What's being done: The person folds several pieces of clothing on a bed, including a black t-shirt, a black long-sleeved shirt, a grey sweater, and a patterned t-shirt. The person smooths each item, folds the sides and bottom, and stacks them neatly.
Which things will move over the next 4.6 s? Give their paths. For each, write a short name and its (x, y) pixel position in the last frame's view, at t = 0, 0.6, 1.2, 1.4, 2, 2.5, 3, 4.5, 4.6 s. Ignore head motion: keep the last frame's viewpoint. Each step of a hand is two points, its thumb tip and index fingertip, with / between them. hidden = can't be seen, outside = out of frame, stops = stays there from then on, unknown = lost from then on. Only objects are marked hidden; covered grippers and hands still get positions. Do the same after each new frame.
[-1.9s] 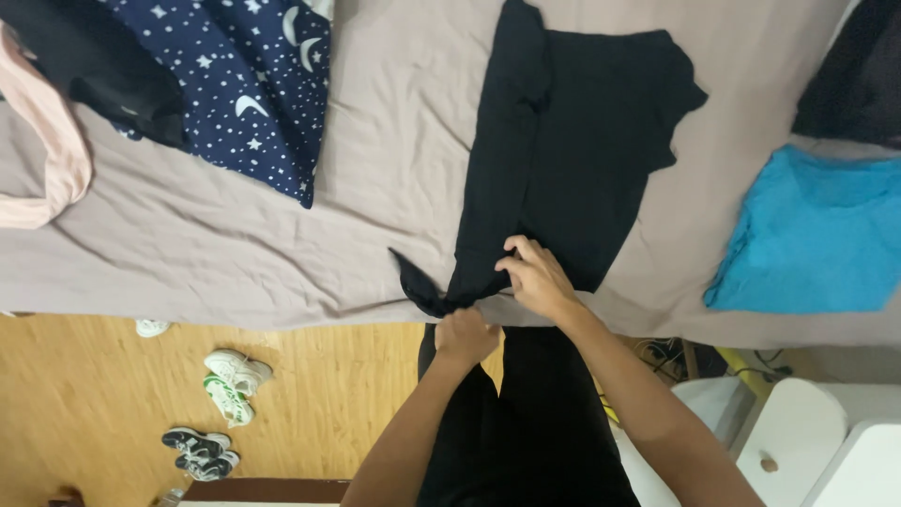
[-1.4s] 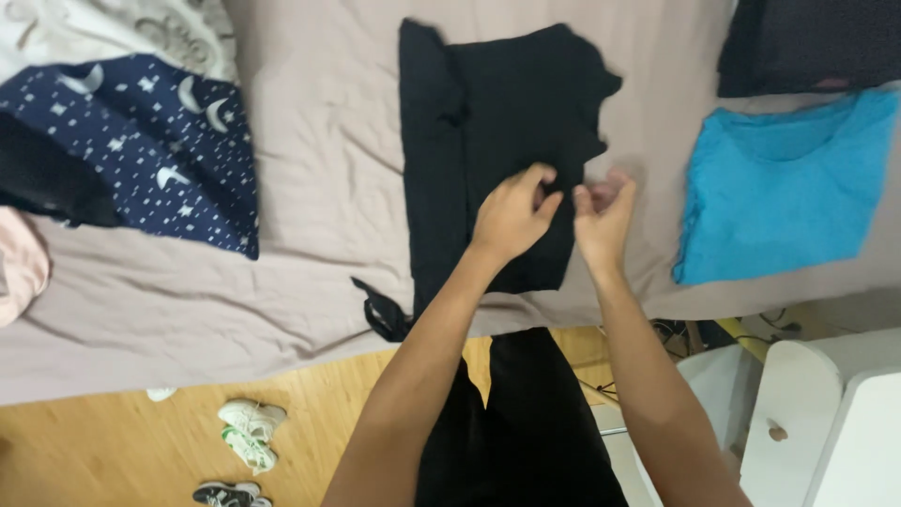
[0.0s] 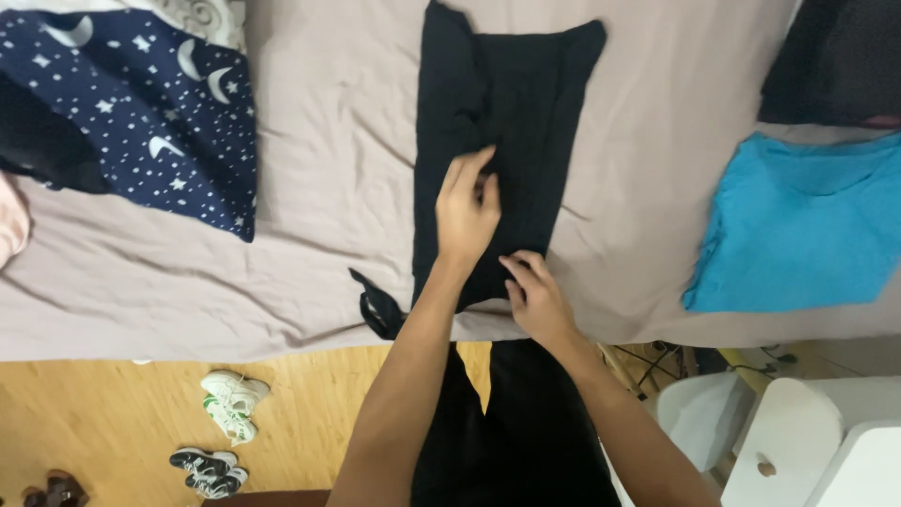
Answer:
black top with tie hem: (500, 158) (457, 157) (459, 174) (448, 174) (454, 179) (454, 173) (456, 155) (450, 231) (452, 208)
left hand: (489, 175)/(491, 148) (377, 325)/(377, 311) (388, 311)/(391, 290) (387, 311)/(400, 294) (409, 245)/(419, 260) (395, 300)/(419, 278) (391, 229)/(401, 207) (400, 305)/(434, 281) (404, 256)/(421, 232)
right hand: (509, 283)/(501, 258) (405, 335)/(387, 323) (414, 339)/(431, 334) (416, 353)/(426, 346) (463, 256)/(473, 222) (496, 296)/(481, 264) (524, 253)/(513, 235) (541, 290)/(509, 270) (540, 246)/(521, 229)

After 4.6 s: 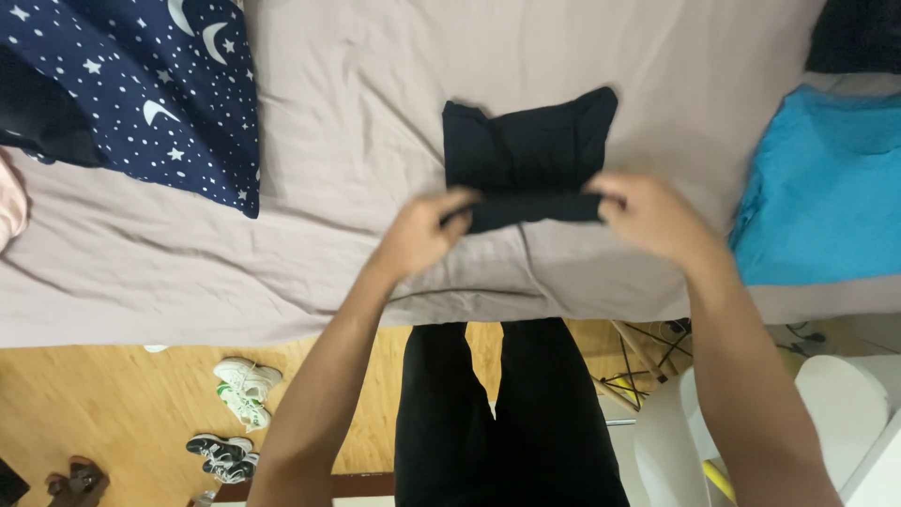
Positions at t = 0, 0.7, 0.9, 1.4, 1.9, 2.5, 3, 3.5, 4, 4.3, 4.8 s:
black top with tie hem: (528, 162) (520, 152) (516, 146) (540, 140) (608, 240) outside outside outside stops
left hand: (467, 226)/(483, 201) (444, 169)/(426, 140) (430, 179)/(413, 156) (435, 224)/(447, 216) (491, 281)/(525, 232) outside (846, 21)/outside (645, 177)/(627, 148) (321, 319)/(316, 293) (182, 358)/(183, 330) (125, 292)/(129, 267)
right hand: (606, 209)/(584, 195) (517, 224)/(500, 166) (492, 218)/(479, 149) (505, 175)/(507, 125) (718, 282)/(690, 215) outside outside (769, 146)/(783, 111) (394, 247)/(384, 229) (224, 277)/(214, 257) (139, 122)/(105, 99)

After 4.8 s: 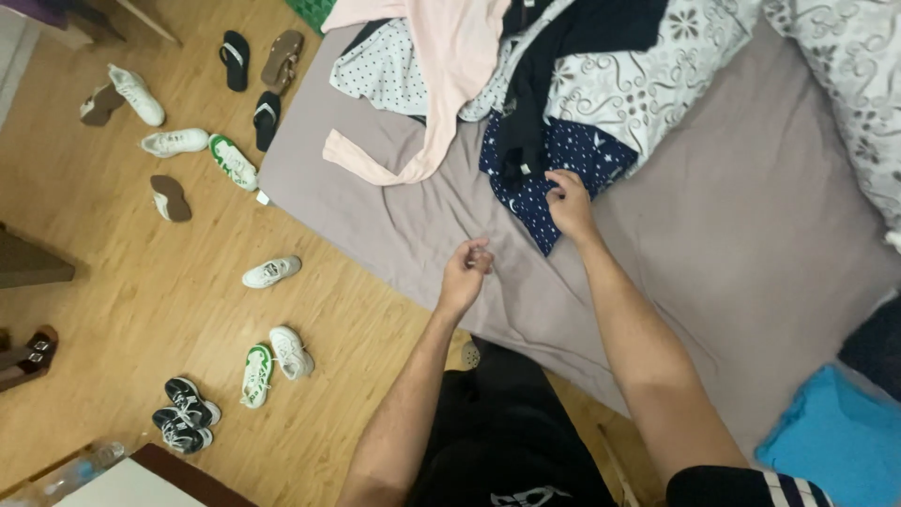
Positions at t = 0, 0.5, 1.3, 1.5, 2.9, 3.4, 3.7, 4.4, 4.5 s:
black ACTIVE t-shirt: (549, 56) (536, 64) (585, 258) (585, 330) outside outside (893, 423) (672, 266) (671, 266)
left hand: (486, 256)/(486, 244) (485, 243)/(486, 231) (532, 308)/(528, 288) (507, 342)/(513, 329) (760, 410)/(717, 376) (717, 419)/(710, 404) (718, 328)/(705, 313) (645, 178)/(641, 175) (640, 178)/(637, 174)
right hand: (551, 192)/(545, 174) (522, 200)/(528, 174) (630, 274)/(613, 266) (693, 326)/(656, 320) outside outside outside (750, 248)/(748, 239) (748, 246)/(745, 237)

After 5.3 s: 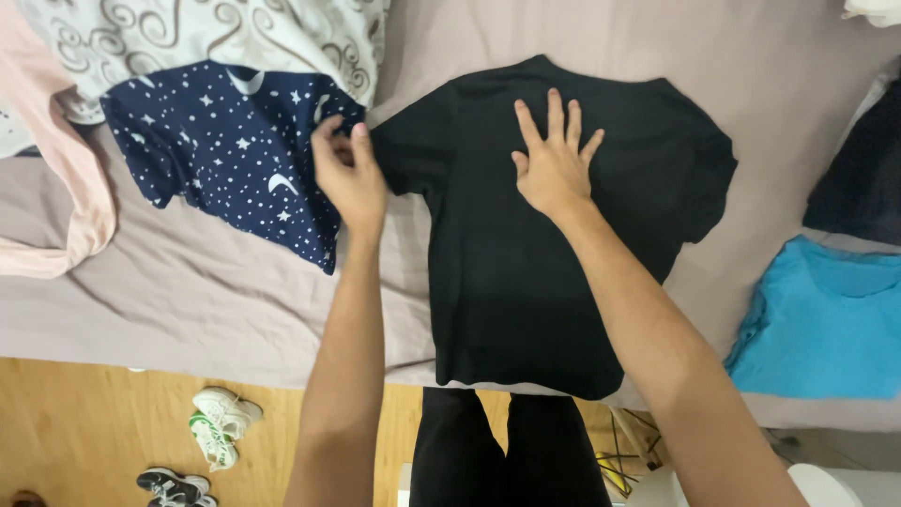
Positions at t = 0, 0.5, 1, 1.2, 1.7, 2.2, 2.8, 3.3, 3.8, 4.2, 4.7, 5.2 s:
black ACTIVE t-shirt: (542, 225) (564, 226) (591, 234) (596, 229) (603, 231) (610, 233) (600, 235) (598, 242) (593, 232) (604, 233) (579, 228) (583, 232)
left hand: (365, 126)/(346, 122) (428, 180)/(408, 166) (514, 244)/(491, 199) (497, 280)/(479, 240) (533, 345)/(526, 283) (552, 301)/(551, 285) (592, 201)/(602, 157) (581, 180)/(579, 138) (550, 137)/(534, 112) (578, 218)/(576, 194) (672, 247)/(709, 194) (635, 175)/(630, 165)
right hand: (516, 157)/(518, 105) (445, 163)/(459, 124) (571, 143)/(590, 85) (602, 146)/(609, 90) (630, 164)/(676, 115) (586, 275)/(593, 247) (612, 212)/(642, 180) (612, 179)/(644, 149) (545, 234)/(551, 195) (622, 292)/(637, 274) (607, 355)/(612, 350) (618, 355)/(637, 346)

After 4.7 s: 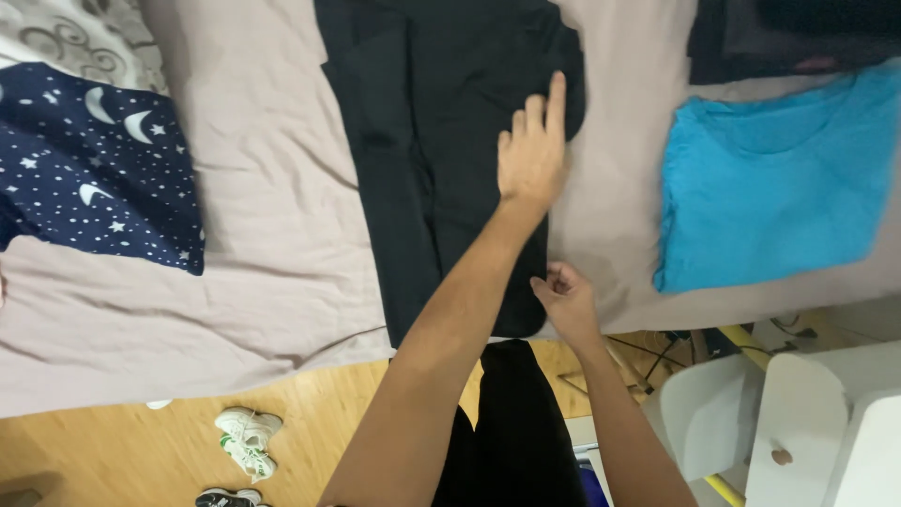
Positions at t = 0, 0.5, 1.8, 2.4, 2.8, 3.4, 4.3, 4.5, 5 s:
black ACTIVE t-shirt: (458, 155) (454, 156) (439, 150) (429, 147) (434, 146) (419, 170) (412, 150) (414, 142) (412, 139)
left hand: (553, 147)/(554, 76) (477, 79)/(480, 73) (395, 131)/(377, 82) (417, 128)/(405, 67) (443, 175)/(443, 129) (408, 284)/(362, 259) (389, 210)/(380, 223) (376, 200)/(370, 197) (399, 276)/(404, 220)
right hand: (534, 279)/(539, 273) (536, 275)/(553, 261) (458, 107)/(452, 56) (457, 58)/(453, 39) (474, 89)/(463, 59) (478, 278)/(489, 250) (462, 205)/(470, 183) (468, 187)/(470, 171) (456, 274)/(429, 218)

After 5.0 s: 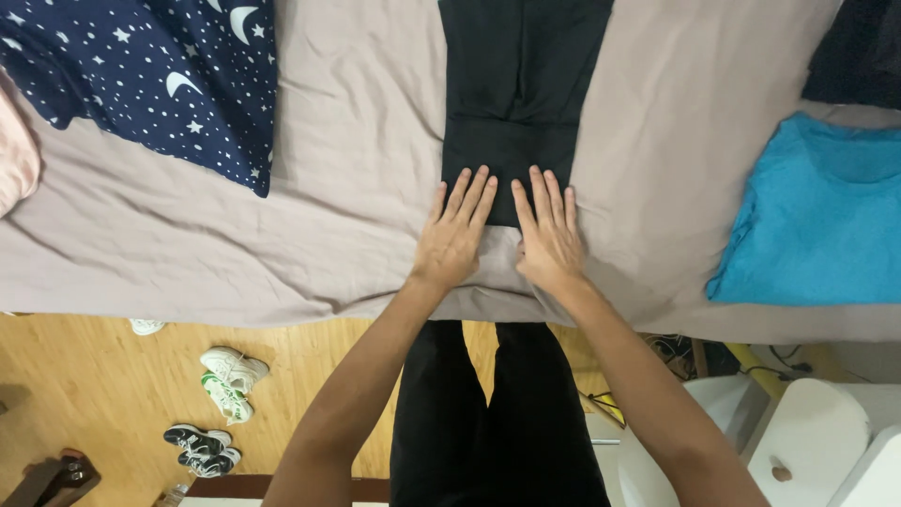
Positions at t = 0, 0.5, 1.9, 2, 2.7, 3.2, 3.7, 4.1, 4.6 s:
black ACTIVE t-shirt: (517, 99) (521, 115) (516, 151) (508, 158) (543, 364) (816, 299) outside outside outside
left hand: (469, 236)/(491, 179) (464, 244)/(504, 193) (451, 236)/(452, 224) (470, 239)/(475, 230) (442, 342)/(500, 272) (745, 294)/(730, 227) outside outside outside
right hand: (525, 244)/(514, 183) (563, 235)/(541, 190) (512, 212)/(493, 165) (516, 210)/(496, 164) (740, 416)/(640, 336) outside outside outside outside

